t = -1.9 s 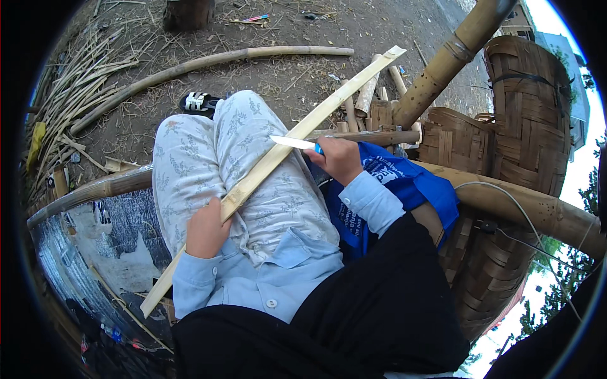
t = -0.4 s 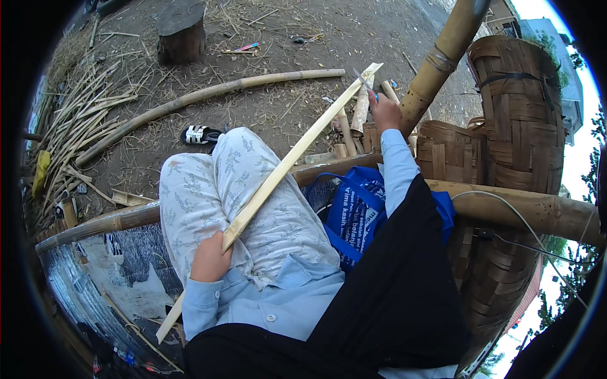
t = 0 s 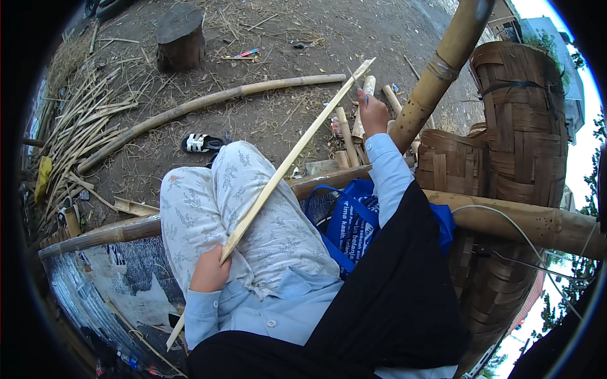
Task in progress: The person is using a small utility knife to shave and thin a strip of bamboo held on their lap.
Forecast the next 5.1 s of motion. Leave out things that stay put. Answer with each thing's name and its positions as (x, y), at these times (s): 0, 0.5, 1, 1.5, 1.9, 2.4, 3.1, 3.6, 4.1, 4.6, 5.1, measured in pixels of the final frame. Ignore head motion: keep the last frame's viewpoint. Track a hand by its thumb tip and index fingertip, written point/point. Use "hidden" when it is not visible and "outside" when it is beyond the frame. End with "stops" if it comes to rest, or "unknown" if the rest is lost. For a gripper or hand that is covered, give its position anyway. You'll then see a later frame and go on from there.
long pale bamboo strip: (258, 205) (258, 208) (258, 208) (248, 208) (256, 227) (257, 226) (258, 224) (259, 224) (260, 224) (259, 218) (258, 217)
small blue-handled knife: (358, 88) (349, 86) (376, 69) (369, 80) (325, 169) (303, 201) (314, 163) (338, 143) (344, 140) (341, 133) (354, 99)
left hand: (230, 255)/(223, 258) (228, 260)/(224, 262) (228, 260)/(226, 262) (227, 256)/(228, 256) (239, 257)/(229, 256) (248, 248)/(235, 248) (245, 252)/(233, 251) (246, 251)/(233, 247) (245, 254)/(233, 249) (241, 255)/(230, 253) (242, 256)/(230, 259)
right hand: (355, 96)/(364, 106) (352, 86)/(363, 94) (377, 71)/(381, 84) (377, 81)/(363, 99) (330, 175)/(333, 189) (297, 209)/(314, 213) (311, 175)/(328, 180) (337, 155)/(344, 164) (342, 145)/(355, 156) (345, 131)/(352, 143) (358, 105)/(357, 121)

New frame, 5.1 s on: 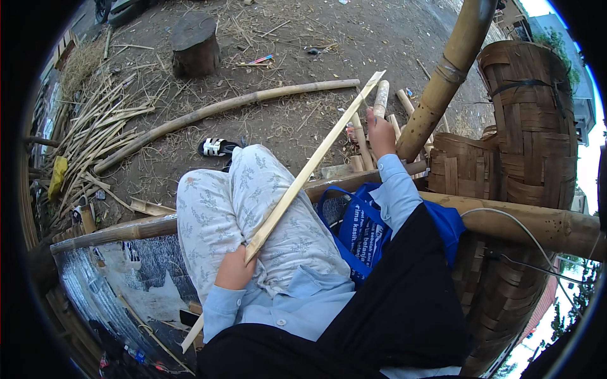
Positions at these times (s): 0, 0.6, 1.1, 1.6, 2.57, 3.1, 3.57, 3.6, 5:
long pale bamboo strip: (274, 218) (264, 211) (263, 211) (268, 215) (264, 215) (268, 208) stops
small blue-handled knife: (366, 104) (348, 119) (297, 196) (280, 209) (331, 165) (294, 192) (337, 153) (340, 149) (354, 129)
left hand: (257, 254)/(245, 257) (262, 232)/(243, 232) (260, 229)/(245, 220) (259, 232)/(251, 224) (257, 232)/(245, 228) (256, 231)/(245, 226) (256, 234)/(245, 231) (257, 234)/(245, 231) (254, 237)/(241, 234)
right hand: (370, 111)/(371, 126) (347, 128)/(340, 132) (294, 198)/(304, 206) (278, 218)/(297, 218) (316, 181)/(331, 191) (294, 200)/(310, 200) (327, 164)/(342, 168) (339, 154)/(353, 160) (353, 136)/(364, 143)

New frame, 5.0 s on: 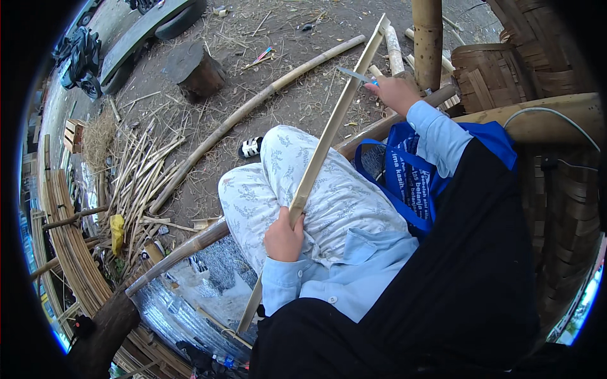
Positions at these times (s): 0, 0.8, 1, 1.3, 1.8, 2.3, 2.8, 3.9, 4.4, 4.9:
long pale bamboo strip: (308, 180) (313, 176) (310, 176) (308, 178) (312, 180) (308, 184) (306, 181) (278, 224) (283, 217) (286, 214)
small blue-handled knife: (365, 79) (365, 65) (342, 84) (347, 62) (358, 51) (351, 34) (349, 27) (353, 19) (339, 53) (344, 52)
left hand: (302, 215)/(289, 215) (308, 215)/(292, 215) (307, 215)/(293, 216) (307, 216)/(294, 216) (311, 217)/(300, 217) (308, 221)/(299, 217) (306, 223)/(299, 221) (277, 286)/(273, 285) (275, 273)/(268, 269) (273, 272)/(268, 268)
right hand: (366, 86)/(382, 90) (366, 70)/(380, 72) (346, 90)/(362, 88) (350, 66)/(365, 70) (360, 54)/(376, 56) (354, 39)/(373, 45) (349, 29)/(367, 32) (350, 19)/(364, 28) (336, 61)/(340, 54) (347, 65)/(354, 61)

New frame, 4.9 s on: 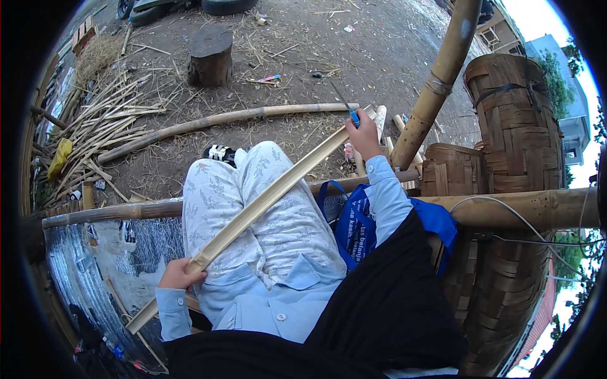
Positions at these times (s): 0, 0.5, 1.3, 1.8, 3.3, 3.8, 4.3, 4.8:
long pale bamboo strip: (241, 222) (241, 224) (178, 163) (133, 226) (262, 221) (266, 234) (266, 239) (270, 237)
small blue-handled knife: (349, 109) (374, 100) (373, 108) (221, 167) (309, 201) (292, 225) (306, 212) (329, 181)
left hand: (204, 275)/(200, 269) (207, 274)/(203, 270) (185, 253)/(178, 253) (161, 265)/(157, 268) (255, 249)/(244, 246) (262, 255)/(245, 254) (265, 256)/(247, 258) (264, 258)/(245, 262)
right hand: (346, 120)/(352, 120) (363, 111)/(368, 101) (364, 112)/(367, 121) (214, 173)/(210, 186) (312, 204)/(325, 216) (290, 231)/(309, 234) (304, 215)/(323, 222) (329, 188)/(342, 197)

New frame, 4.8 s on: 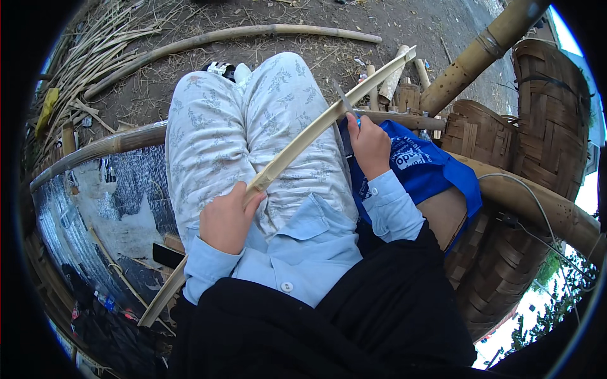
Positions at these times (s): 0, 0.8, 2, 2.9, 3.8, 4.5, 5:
long pale bamboo strip: (272, 170) (275, 167) (277, 167) (280, 164) (283, 166) (276, 161) (255, 130)
small blue-handled knife: (350, 109) (355, 110) (356, 87) (374, 75) (412, 55) (334, 128) (359, 93)
left hand: (263, 195)/(240, 199) (266, 194)/(243, 198) (267, 195)/(246, 201) (268, 196)/(246, 198) (268, 195)/(246, 199) (269, 191)/(259, 195) (252, 149)/(238, 133)
right hand: (349, 117)/(363, 130) (353, 112)/(357, 117) (361, 98)/(367, 102) (378, 84)/(385, 90) (417, 63)/(418, 66) (335, 134)/(342, 136) (348, 97)/(349, 115)

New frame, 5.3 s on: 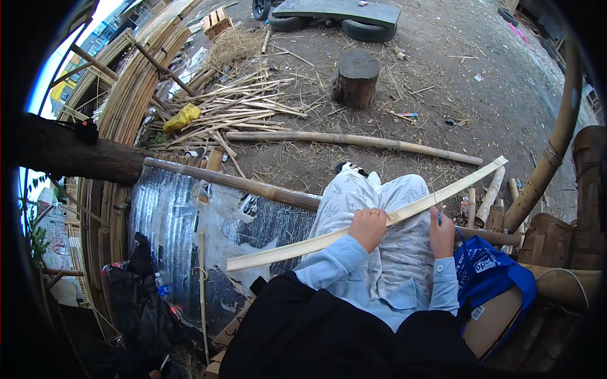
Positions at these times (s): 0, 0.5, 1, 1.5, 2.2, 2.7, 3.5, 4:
long pale bamboo strip: (389, 220) (386, 219) (393, 229) (390, 228) (350, 215) (379, 230) stops
small blue-handled knife: (438, 212) (427, 222) (423, 221) (422, 218) (416, 190) (442, 212) (460, 203) (451, 217)
left hand: (385, 226)/(378, 218) (367, 235)/(358, 234) (374, 241)/(360, 241) (372, 241)/(357, 241) (337, 232)/(329, 238) (366, 241)/(356, 243) (365, 249)/(349, 249) (365, 249)/(350, 248)
right hand: (433, 207)/(434, 224) (425, 226)/(427, 229) (421, 226)/(424, 231) (420, 224)/(425, 230) (412, 195)/(417, 197) (437, 215)/(442, 220) (455, 210)/(459, 214) (450, 222)/(449, 234)

